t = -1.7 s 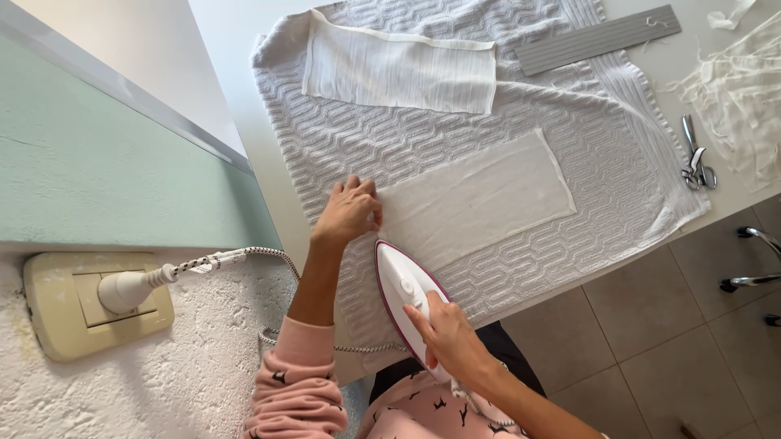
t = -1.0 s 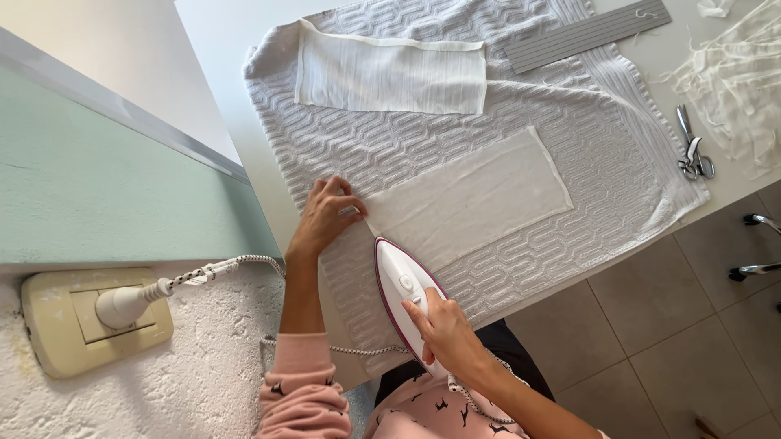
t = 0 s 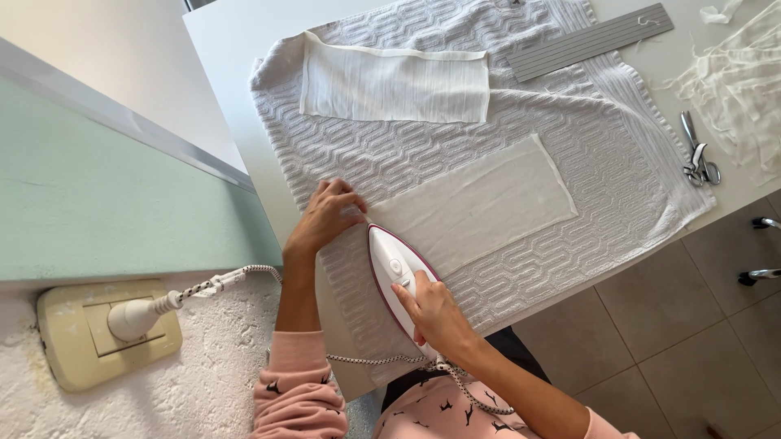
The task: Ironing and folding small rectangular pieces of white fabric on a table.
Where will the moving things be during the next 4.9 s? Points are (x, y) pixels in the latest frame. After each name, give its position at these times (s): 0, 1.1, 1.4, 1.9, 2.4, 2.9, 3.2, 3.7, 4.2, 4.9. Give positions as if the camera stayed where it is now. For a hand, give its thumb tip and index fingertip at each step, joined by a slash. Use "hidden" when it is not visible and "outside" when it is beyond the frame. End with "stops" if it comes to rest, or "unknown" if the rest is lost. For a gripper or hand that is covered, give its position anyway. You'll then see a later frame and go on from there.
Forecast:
white and magenta iron: (405, 282) (396, 268) (393, 261) (395, 262) (420, 303) (401, 267) (401, 265) (404, 264) (426, 302) (406, 266)
left hand: (365, 222)/(361, 214) (361, 196)/(349, 197) (330, 182)/(318, 169) (326, 218)/(319, 195) (350, 249)/(360, 223) (341, 246)/(320, 211) (339, 247)/(316, 216) (336, 247)/(329, 214) (350, 240)/(372, 220) (344, 241)/(348, 205)
right hand: (391, 288)/(408, 303) (382, 274)/(400, 285) (379, 265)/(396, 274) (377, 262)/(397, 271) (406, 311)/(423, 312) (386, 269)/(404, 275) (385, 262)/(404, 271) (391, 261)/(412, 270) (417, 307)/(435, 315) (392, 266)/(411, 274)

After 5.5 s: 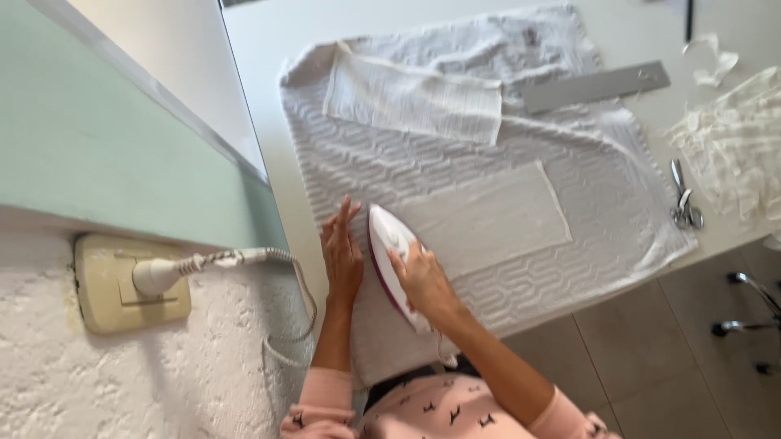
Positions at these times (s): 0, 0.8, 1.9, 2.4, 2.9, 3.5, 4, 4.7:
white and magenta iron: (402, 261) (441, 314) (663, 209) (656, 215) stops
left hand: (346, 231)/(349, 197) (370, 227)/(360, 197) (555, 248)/(556, 242) (563, 244)/(560, 244) (558, 239)/(556, 240) (554, 251)/(550, 248) (560, 246)/(556, 247) (561, 251)/(559, 251)
right hand: (390, 251)/(406, 265) (435, 316)/(450, 312) (674, 203)/(675, 194) (570, 246)/(570, 242) (566, 237)/(566, 236) (568, 243)/(569, 239) (566, 245)/(565, 245) (562, 246)/(565, 243)

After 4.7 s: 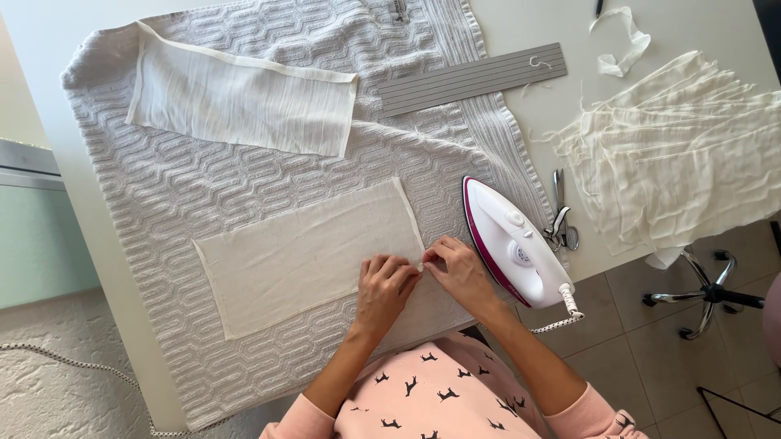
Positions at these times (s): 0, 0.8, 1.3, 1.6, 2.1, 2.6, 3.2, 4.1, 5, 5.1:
white and magenta iron: (511, 245) (511, 245) (511, 245) (511, 245) (511, 245) (511, 245) (511, 245) (511, 245) (517, 271) (510, 282)
left hand: (419, 274)/(415, 275) (420, 263)/(416, 262) (419, 264)/(416, 260) (419, 263)/(417, 262) (417, 254)/(408, 254) (417, 255)/(411, 256) (415, 257)/(416, 253) (419, 257)/(413, 256) (426, 258)/(417, 252) (426, 256)/(417, 252)
right hand: (425, 266)/(426, 264) (423, 265)/(425, 264) (423, 259)/(427, 257) (426, 266)/(427, 260) (424, 259)/(428, 255) (424, 258)/(427, 254) (425, 256)/(429, 257) (426, 258)/(426, 256) (502, 270)/(526, 274) (502, 296)/(520, 285)

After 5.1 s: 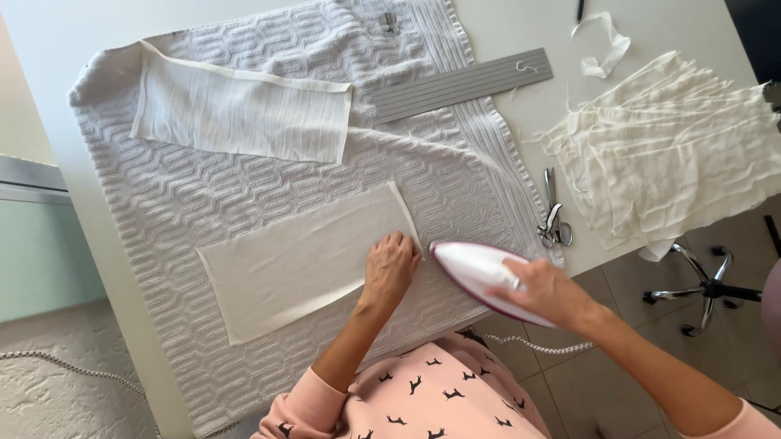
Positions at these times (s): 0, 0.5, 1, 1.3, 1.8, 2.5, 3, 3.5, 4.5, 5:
white and magenta iron: (498, 279) (491, 285) (481, 276) (477, 272) (471, 270) (445, 269) (428, 272) (414, 273) (393, 277) (380, 278)
left hand: (418, 258)/(408, 255) (412, 259)/(408, 253) (400, 264)/(393, 263) (375, 284)/(376, 275) (364, 279)/(351, 285) (363, 279)/(350, 284) (349, 282)/(339, 282) (329, 292)/(320, 293) (313, 305)/(301, 305) (310, 300)/(297, 303)
right hand: (490, 293)/(508, 282) (482, 299)/(498, 288) (471, 291)/(488, 279) (474, 288)/(489, 273) (466, 287)/(480, 273) (440, 291)/(453, 273) (423, 294)/(436, 273) (407, 295)/(420, 274) (385, 304)/(398, 283) (375, 308)/(386, 286)

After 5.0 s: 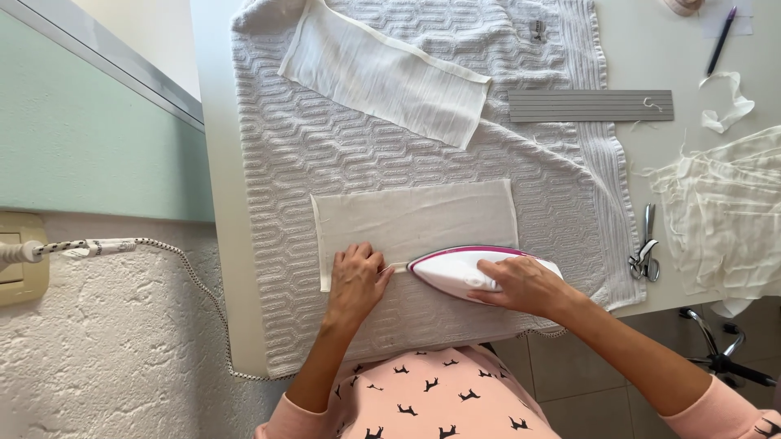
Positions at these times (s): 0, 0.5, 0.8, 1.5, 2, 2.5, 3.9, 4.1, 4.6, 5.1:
white and magenta iron: (477, 273) (468, 272) (466, 272) (448, 279) (439, 279) (430, 277) (589, 275) (592, 270) (599, 274) (599, 274)
rectangular white fabric piece: (415, 230) (415, 230) (415, 230) (415, 230) (415, 230) (415, 230) (415, 230) (409, 237) (407, 239) (444, 224)
left hand: (397, 276)/(384, 276) (382, 275)/(369, 275) (376, 274)/(363, 276) (362, 278)/(350, 280) (357, 278)/(343, 281) (353, 278)/(340, 278) (312, 222)/(299, 207) (311, 207)/(307, 194) (324, 217)/(316, 209) (363, 281)/(363, 258)
right hand: (476, 299)/(489, 282) (466, 294)/(478, 276) (462, 293)/(474, 275) (442, 300)/(457, 282) (433, 301)/(446, 283) (423, 299)/(435, 281) (579, 270)/(600, 290) (588, 249)/(613, 260) (494, 196)/(505, 194) (541, 153)/(551, 145)

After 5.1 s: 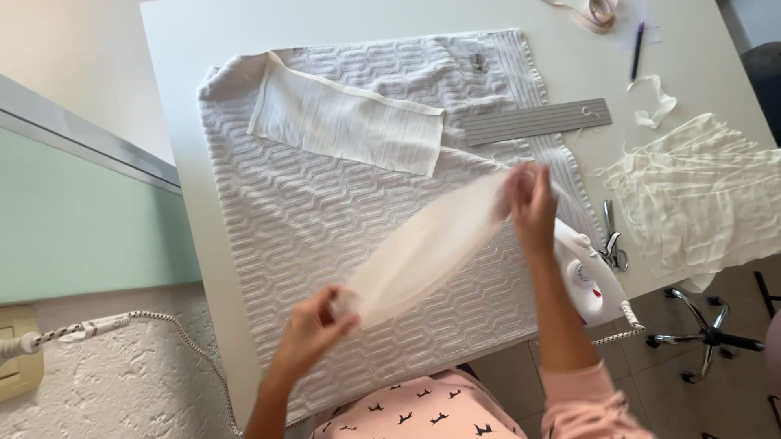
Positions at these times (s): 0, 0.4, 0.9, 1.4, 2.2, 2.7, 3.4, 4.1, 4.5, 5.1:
rectangular white fabric piece: (427, 250) (390, 225) (375, 231) (376, 235) (385, 244) (384, 247) (382, 250) (381, 238) (389, 238) (389, 237)
left hand: (357, 318)/(355, 296) (373, 334)/(364, 315) (372, 345)/(362, 318) (371, 336)/(369, 342) (433, 347)/(444, 333) (432, 349)/(446, 335) (430, 350)/(442, 340) (429, 312)/(444, 309) (441, 324)/(442, 326) (443, 333)/(440, 334)
right hand: (502, 178)/(510, 168) (359, 121)/(348, 114) (445, 300)/(454, 290) (435, 315)/(441, 310) (450, 329)/(450, 326) (447, 328)/(452, 322) (443, 336)/(452, 328) (430, 331)/(440, 331) (433, 330)/(442, 331) (434, 332)/(443, 325)

